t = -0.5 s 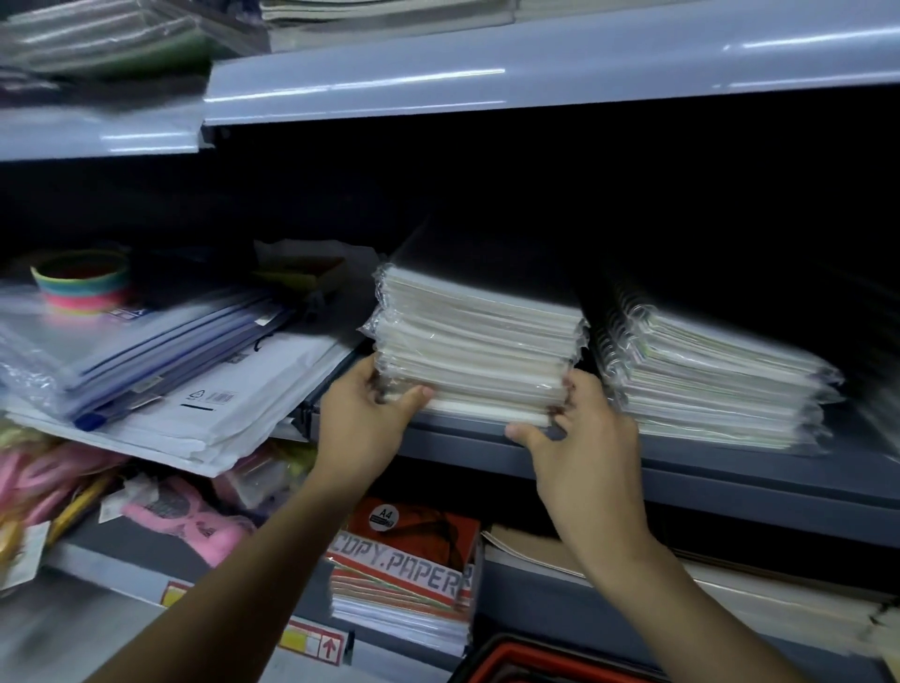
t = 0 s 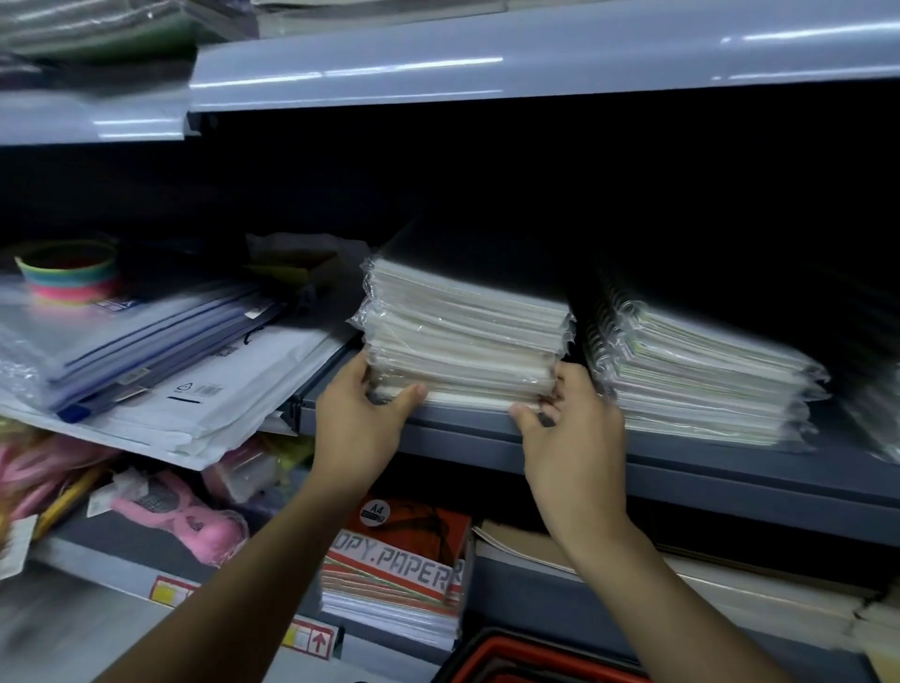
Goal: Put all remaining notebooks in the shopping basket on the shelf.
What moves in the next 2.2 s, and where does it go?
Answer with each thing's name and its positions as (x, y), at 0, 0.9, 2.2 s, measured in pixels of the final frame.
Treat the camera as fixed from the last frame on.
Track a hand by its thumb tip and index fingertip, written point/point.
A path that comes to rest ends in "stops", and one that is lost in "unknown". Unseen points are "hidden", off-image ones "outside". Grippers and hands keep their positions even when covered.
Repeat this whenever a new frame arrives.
stack of small black spiral notebooks: (700, 363) (700, 362) (722, 360)
stack of dark-covered spiral notebooks: (872, 387) (872, 387) (831, 378)
left hand: (426, 386)/(407, 354) (649, 413)/(625, 361) outside
right hand: (512, 403)/(538, 355) (723, 425)/(769, 406) outside

